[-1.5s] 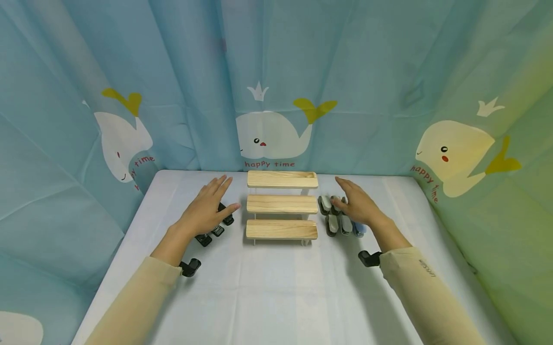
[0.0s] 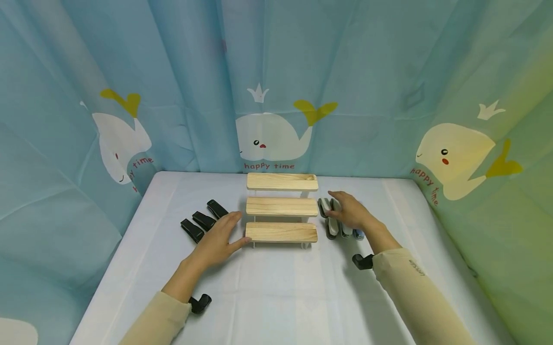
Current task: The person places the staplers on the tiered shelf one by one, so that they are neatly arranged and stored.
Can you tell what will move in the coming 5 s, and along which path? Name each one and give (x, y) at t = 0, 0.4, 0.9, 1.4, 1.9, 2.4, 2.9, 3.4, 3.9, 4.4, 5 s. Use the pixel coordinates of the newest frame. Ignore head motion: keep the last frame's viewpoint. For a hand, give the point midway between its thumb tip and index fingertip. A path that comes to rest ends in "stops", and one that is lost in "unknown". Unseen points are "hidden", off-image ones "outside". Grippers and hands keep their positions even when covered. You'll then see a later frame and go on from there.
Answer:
small white and gray stapler: (324, 207) (324, 207) (324, 207) (324, 207) (325, 205) (323, 204) (324, 204) (325, 202) (327, 198) (329, 192) (331, 182)
right hand: (338, 202) (336, 203) (336, 203) (333, 203) (332, 204) (331, 205) (332, 205) (332, 202) (335, 199) (335, 193) (338, 184)

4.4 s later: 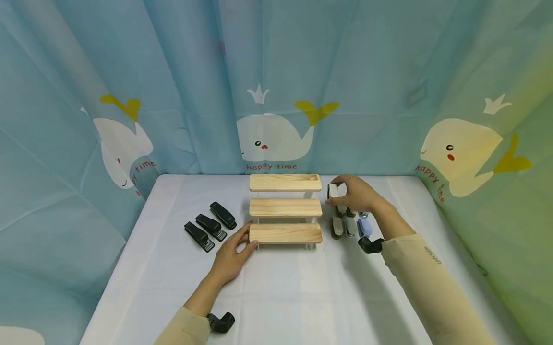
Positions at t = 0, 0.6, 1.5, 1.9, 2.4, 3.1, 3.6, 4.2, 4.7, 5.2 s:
small white and gray stapler: (333, 192) (334, 182) (321, 174) (313, 172) (304, 172) (290, 173) (282, 173) (274, 173) (267, 174) (261, 174)
right hand: (339, 192) (341, 184) (328, 176) (321, 174) (311, 173) (297, 174) (288, 173) (280, 175) (273, 174) (267, 175)

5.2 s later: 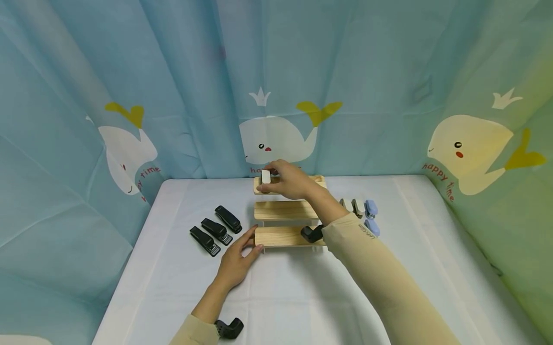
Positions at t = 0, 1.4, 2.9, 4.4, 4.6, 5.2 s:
right hand: (271, 178) (269, 179) (296, 177) (330, 177) (334, 178) (345, 181)

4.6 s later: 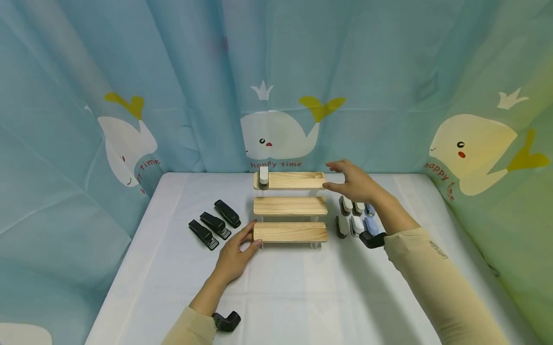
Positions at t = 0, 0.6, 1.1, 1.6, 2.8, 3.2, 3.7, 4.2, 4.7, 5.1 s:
small white and gray stapler: (346, 205) (346, 205) (346, 205) (346, 205) (346, 203) (345, 203) (344, 202) (344, 200) (343, 197) (340, 195)
right hand: (335, 175) (346, 178) (350, 185) (354, 193) (355, 203) (353, 202) (352, 203) (351, 202) (351, 197) (348, 195)

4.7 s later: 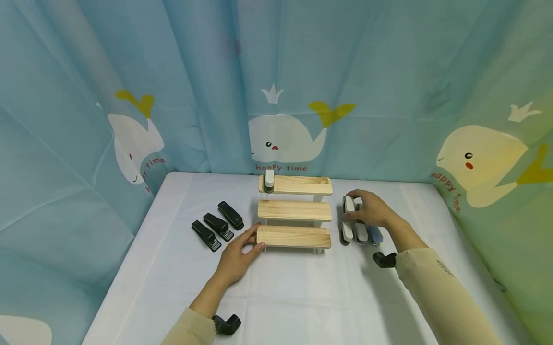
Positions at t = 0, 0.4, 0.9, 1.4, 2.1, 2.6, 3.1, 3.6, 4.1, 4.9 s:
small white and gray stapler: (348, 204) (345, 201) (344, 197) (343, 191) (341, 183) (336, 179) (330, 179) (324, 178) (317, 176) (304, 177)
right hand: (356, 204) (353, 201) (352, 196) (351, 190) (349, 183) (344, 180) unknown

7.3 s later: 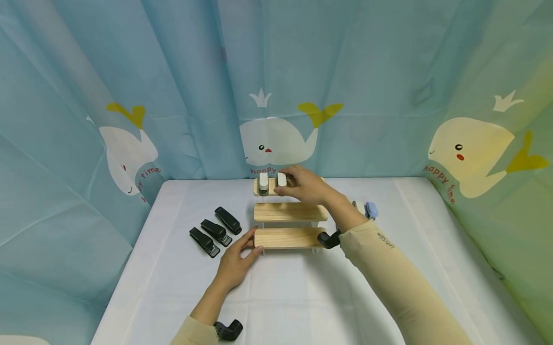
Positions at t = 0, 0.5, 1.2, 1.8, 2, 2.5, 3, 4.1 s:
right hand: (288, 180) (290, 179) (302, 182) (318, 182) (322, 183) (334, 186) (341, 191) (350, 210)

